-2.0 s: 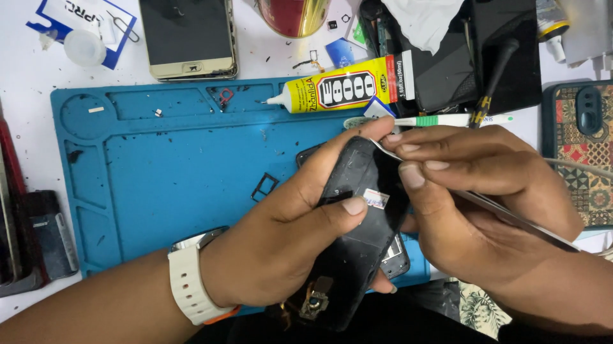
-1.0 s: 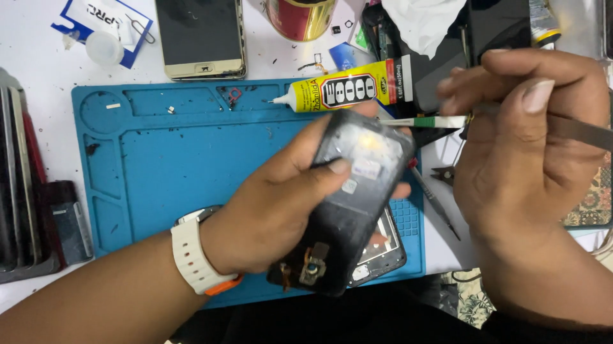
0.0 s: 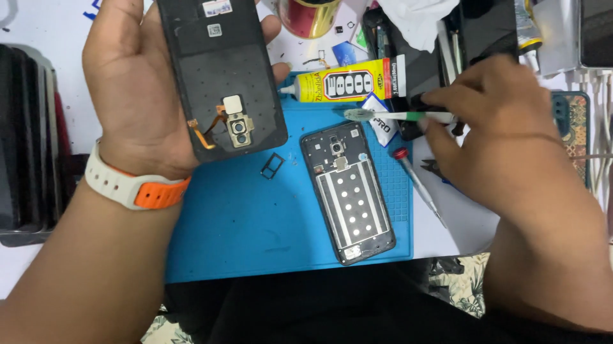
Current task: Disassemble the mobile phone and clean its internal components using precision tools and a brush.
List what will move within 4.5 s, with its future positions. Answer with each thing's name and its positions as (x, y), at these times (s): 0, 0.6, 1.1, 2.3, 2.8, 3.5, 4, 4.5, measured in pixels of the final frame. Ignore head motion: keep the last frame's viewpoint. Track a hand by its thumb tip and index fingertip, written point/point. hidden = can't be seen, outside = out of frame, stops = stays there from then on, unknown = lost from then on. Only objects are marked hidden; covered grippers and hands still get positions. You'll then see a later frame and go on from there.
black phone back cover: (222, 67) (232, 76) (250, 88) (280, 133) (269, 109) (281, 116) (297, 141) (296, 132)
white and green toothbrush: (421, 117) (422, 113) (443, 86) (411, 45) (426, 52) (424, 38) stops
left hand: outside outside (164, 3)/(269, 2) (215, 30)/(327, 44) (220, 21)/(307, 16) (234, 39)/(321, 27) (271, 63)/(349, 65) (264, 48)/(345, 59)
right hand: (434, 115)/(434, 87) (454, 104)/(449, 104) (454, 103)/(452, 86) (441, 53)/(414, 45) (453, 56)/(432, 52) (454, 54)/(441, 32) (357, 104)/(372, 60) (353, 94)/(371, 48)

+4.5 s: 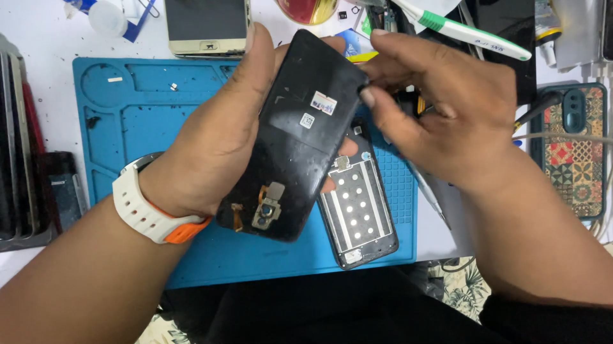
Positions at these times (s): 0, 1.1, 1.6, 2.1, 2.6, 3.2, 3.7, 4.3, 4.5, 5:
black phone back cover: (294, 136) (269, 88) (297, 82) (345, 85) (345, 91) (343, 100) (308, 46) (295, 52) (296, 53) (296, 61)
left hand: (256, 39)/(350, 51) (200, 15)/(281, 4) (194, 17)/outside outside/(153, 4) outside outside (236, 14)/outside (211, 8)/outside (210, 16)/outside (207, 33)/(219, 13)

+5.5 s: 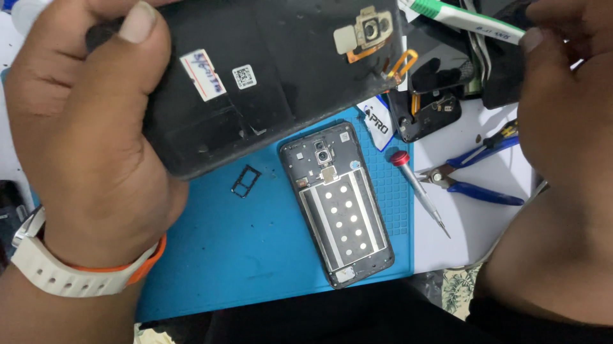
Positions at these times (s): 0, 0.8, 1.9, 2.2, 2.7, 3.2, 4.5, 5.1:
black phone back cover: (263, 72) (306, 125) (307, 110) (312, 107) (333, 88) (377, 221) (397, 132) (413, 116)
curved metal tweezers: (482, 55) hidden hidden (573, 47) (490, 149) hidden (506, 107) (448, 153)
left hand: (150, 29)/(180, 2) (212, 78)/(255, 48) (215, 65)/(254, 40) (221, 70)/(254, 37) (268, 111)/(259, 27) (182, 114)/(335, 100) (313, 187)/(364, 121) (325, 195)/(389, 128)
right hand: (537, 34)/(534, 9) (485, 42)/(484, 37) outside/(555, 6) outside/(560, 21) (435, 140)/(438, 153) (434, 202)/(448, 221) (495, 129)/(548, 79) (535, 170)/(550, 144)

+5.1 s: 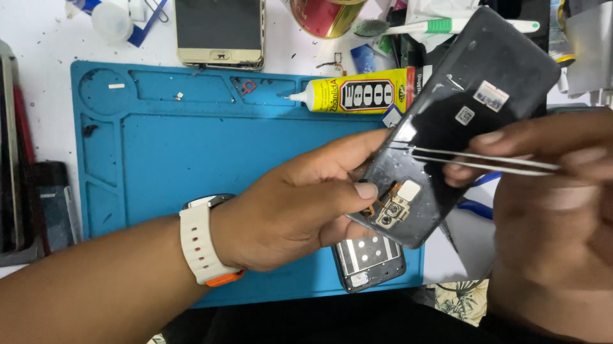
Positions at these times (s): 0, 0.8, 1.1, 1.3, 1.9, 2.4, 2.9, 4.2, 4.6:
black phone back cover: (452, 129) (445, 126) (441, 128) (434, 131) (427, 134) (427, 131) (423, 131) (414, 140) (388, 160)
curved metal tweezers: (484, 161) (473, 212) (477, 210) (484, 209) (445, 219) (452, 217) (446, 222) (443, 207) (441, 217)
left hand: (377, 189)/(422, 139) (376, 182)/(422, 153) (375, 177)/(419, 150) (378, 176)/(420, 144) (381, 169)/(417, 139) (381, 177)/(419, 157) (378, 172)/(417, 151) (379, 175)/(411, 124) (331, 126)/(395, 158)
right hand: (556, 178)/(565, 160) (424, 209)/(445, 208) (418, 198)/(441, 194) (422, 204)/(449, 192) (390, 210)/(407, 202) (399, 215)/(416, 204) (388, 201)/(411, 201) (390, 195)/(408, 192) (385, 208)/(405, 201)

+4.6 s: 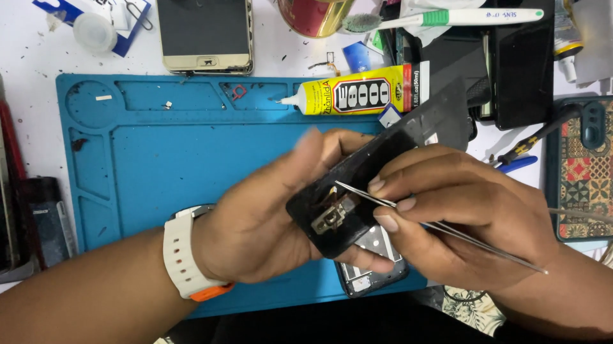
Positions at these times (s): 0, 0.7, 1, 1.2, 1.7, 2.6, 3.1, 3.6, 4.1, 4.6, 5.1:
black phone back cover: (383, 167) (386, 162) (386, 161) (384, 162) (383, 165) (379, 165) (381, 167) (384, 168) (381, 172) (372, 182) (370, 183)
curved metal tweezers: (441, 226) (423, 241) (435, 225) (429, 232) (433, 225) (441, 212) (449, 201) (450, 207) (453, 199) (448, 212) (444, 208)
left hand: (321, 135)/(391, 164) (315, 132)/(396, 163) (314, 137)/(425, 150) (308, 135)/(419, 168) (311, 136)/(420, 163) (305, 135)/(420, 143) (312, 138)/(424, 144) (317, 136)/(428, 131) (319, 136)/(392, 108) (303, 132)/(413, 119) (299, 128)/(413, 121)
right hand: (383, 217)/(403, 211) (363, 227)/(380, 219) (372, 204)/(390, 203) (375, 223)/(385, 215) (384, 216)/(392, 204) (382, 195)/(397, 193) (388, 187)/(404, 181) (381, 188)/(399, 187) (391, 186)/(399, 181) (377, 196)/(396, 193) (373, 197)/(387, 195)

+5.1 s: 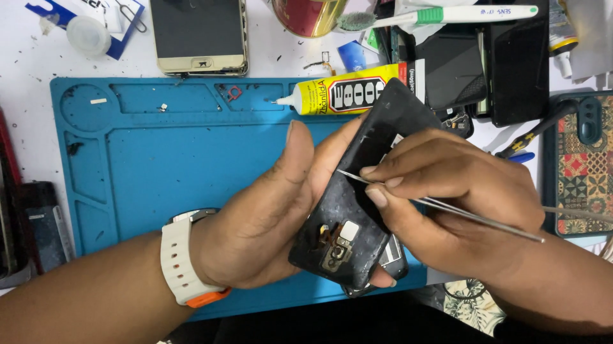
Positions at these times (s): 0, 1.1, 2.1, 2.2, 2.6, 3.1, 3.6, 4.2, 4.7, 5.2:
black phone back cover: (366, 182) (366, 179) (363, 188) (365, 189) (369, 194) (366, 168) (342, 136) (345, 127) (345, 110) (352, 107)
curved metal tweezers: (442, 205) (424, 229) (452, 196) (450, 203) (490, 164) (474, 175) (420, 254) (400, 232) (487, 214) (489, 160)
left hand: (293, 127)/(410, 119) (280, 115)/(401, 109) (299, 132)/(408, 118) (302, 133)/(410, 119) (312, 137)/(417, 123) (285, 117)/(400, 106) (274, 100)/(393, 116) (299, 101)/(375, 90) (303, 112)/(339, 71) (251, 93)/(377, 78)
right hand: (370, 196)/(384, 193) (358, 237)/(365, 213) (387, 180)/(403, 181) (388, 187)/(402, 184) (418, 135)/(444, 141) (407, 151)/(433, 151) (377, 255)/(392, 251) (357, 233)/(374, 232) (512, 192)/(502, 166) (416, 197)/(436, 212)

